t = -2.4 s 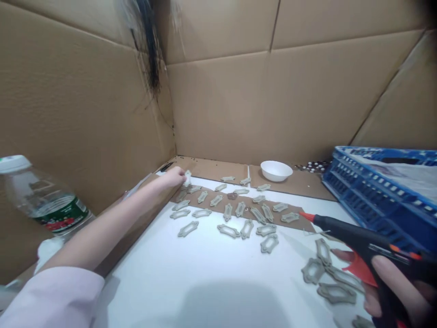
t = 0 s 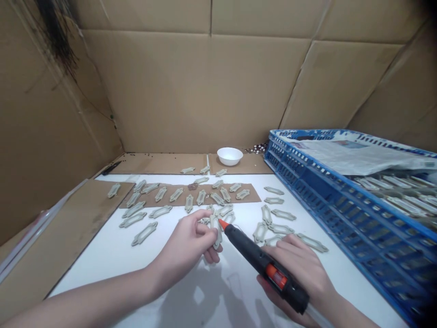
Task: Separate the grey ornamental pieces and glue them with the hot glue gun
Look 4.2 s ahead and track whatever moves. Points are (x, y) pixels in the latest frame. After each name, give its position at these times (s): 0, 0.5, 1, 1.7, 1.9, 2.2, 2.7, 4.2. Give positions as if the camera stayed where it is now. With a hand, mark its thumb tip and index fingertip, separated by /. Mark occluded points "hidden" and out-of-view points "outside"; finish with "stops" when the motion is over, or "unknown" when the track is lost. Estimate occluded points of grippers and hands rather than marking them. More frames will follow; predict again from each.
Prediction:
black and orange hot glue gun: (264, 264) (262, 264) (264, 265) (263, 265) (256, 257) (271, 231) (270, 228) (277, 223)
grey ornamental piece: (216, 231) (217, 233) (216, 232) (216, 230) (216, 227) (207, 210) (210, 218) (208, 210)
left hand: (214, 234)/(216, 213) (219, 234)/(218, 218) (218, 235)/(218, 221) (215, 235)/(218, 220) (215, 229)/(216, 214) (209, 211)/(208, 205) (211, 216)/(207, 215) (207, 207)/(205, 208)
right hand: (269, 272)/(263, 267) (267, 274)/(259, 263) (266, 272)/(270, 277) (267, 271)/(271, 276) (261, 269)/(267, 272) (266, 234)/(258, 251) (268, 229)/(262, 258) (269, 227)/(272, 253)

